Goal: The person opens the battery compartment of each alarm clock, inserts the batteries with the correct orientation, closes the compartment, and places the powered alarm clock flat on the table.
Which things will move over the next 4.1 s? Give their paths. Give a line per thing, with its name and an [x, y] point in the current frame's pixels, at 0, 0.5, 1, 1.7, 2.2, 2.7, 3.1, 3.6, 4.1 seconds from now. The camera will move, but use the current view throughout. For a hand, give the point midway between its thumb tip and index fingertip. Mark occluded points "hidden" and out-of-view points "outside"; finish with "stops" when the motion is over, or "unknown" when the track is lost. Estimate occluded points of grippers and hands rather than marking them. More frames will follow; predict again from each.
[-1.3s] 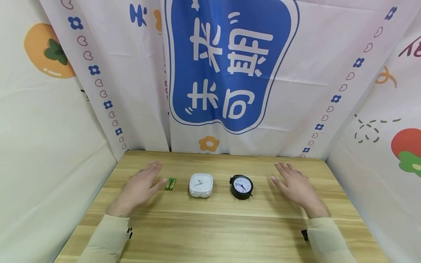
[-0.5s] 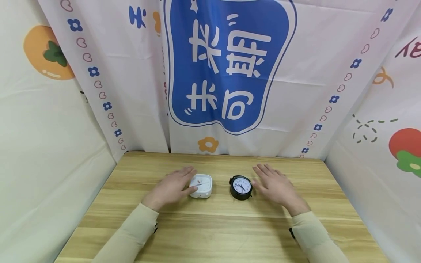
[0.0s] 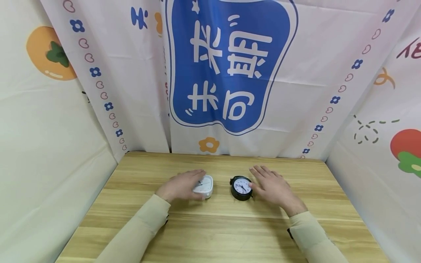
white square alarm clock: [203, 186] [203, 186] [203, 184] [209, 180] [215, 177] [221, 180] stops
left hand: [199, 184] [200, 185] [199, 184] [206, 179] [211, 176] [217, 178] [218, 180] [218, 180] [212, 171]
right hand: [244, 176] [244, 176] [242, 176] [237, 172] [231, 170] [225, 173] stops

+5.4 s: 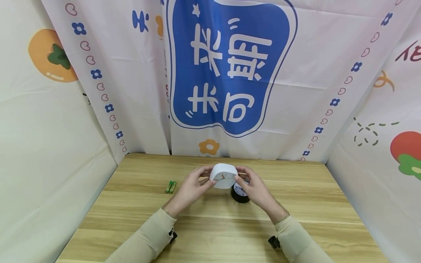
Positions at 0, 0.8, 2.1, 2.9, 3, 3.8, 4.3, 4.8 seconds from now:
white square alarm clock: [224, 176] [221, 173] [223, 177] [225, 183] [224, 184] [222, 193] [222, 199] [222, 199]
white battery compartment cover: hidden hidden hidden hidden hidden [214, 199] [214, 205] [215, 207]
left hand: [209, 175] [209, 174] [219, 186] [213, 178] [212, 176] [212, 181] [212, 186] [210, 187]
right hand: [229, 172] [230, 172] [228, 174] [228, 177] [227, 178] [224, 185] [222, 188] [223, 188]

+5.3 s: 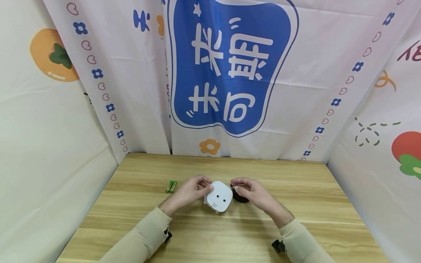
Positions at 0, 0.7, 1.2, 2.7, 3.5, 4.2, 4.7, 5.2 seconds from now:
left hand: [207, 186] [205, 188] [204, 193] [206, 199] stops
right hand: [227, 184] [227, 186] [227, 186] [226, 188] [223, 188] [215, 195] [212, 199] [213, 199]

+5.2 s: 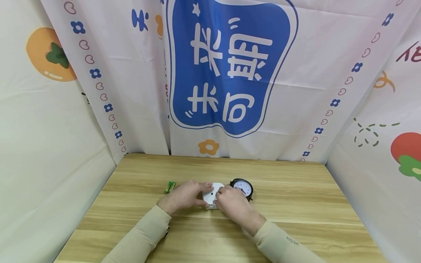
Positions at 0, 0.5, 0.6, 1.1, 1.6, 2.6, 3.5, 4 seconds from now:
white battery compartment cover: [212, 202] [211, 202] [211, 202] [212, 200] [214, 199] [227, 199] [228, 215] [228, 218]
right hand: [212, 200] [215, 199] [215, 199] [214, 198] [215, 196] [223, 197] [229, 214] [227, 215]

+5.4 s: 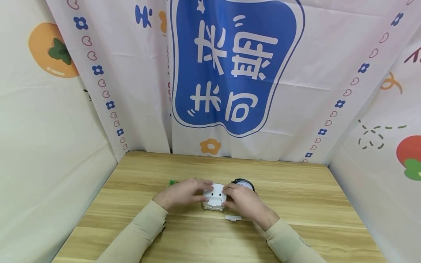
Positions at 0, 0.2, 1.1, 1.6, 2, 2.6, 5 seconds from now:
left hand: [205, 194] [201, 187] [177, 178] [167, 178] [164, 181] [163, 182] [163, 188]

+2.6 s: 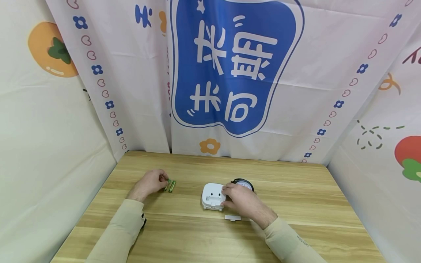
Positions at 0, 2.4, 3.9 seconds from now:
green AA battery: [168, 186] [166, 187] [197, 185]
left hand: [162, 182] [162, 188] [193, 185]

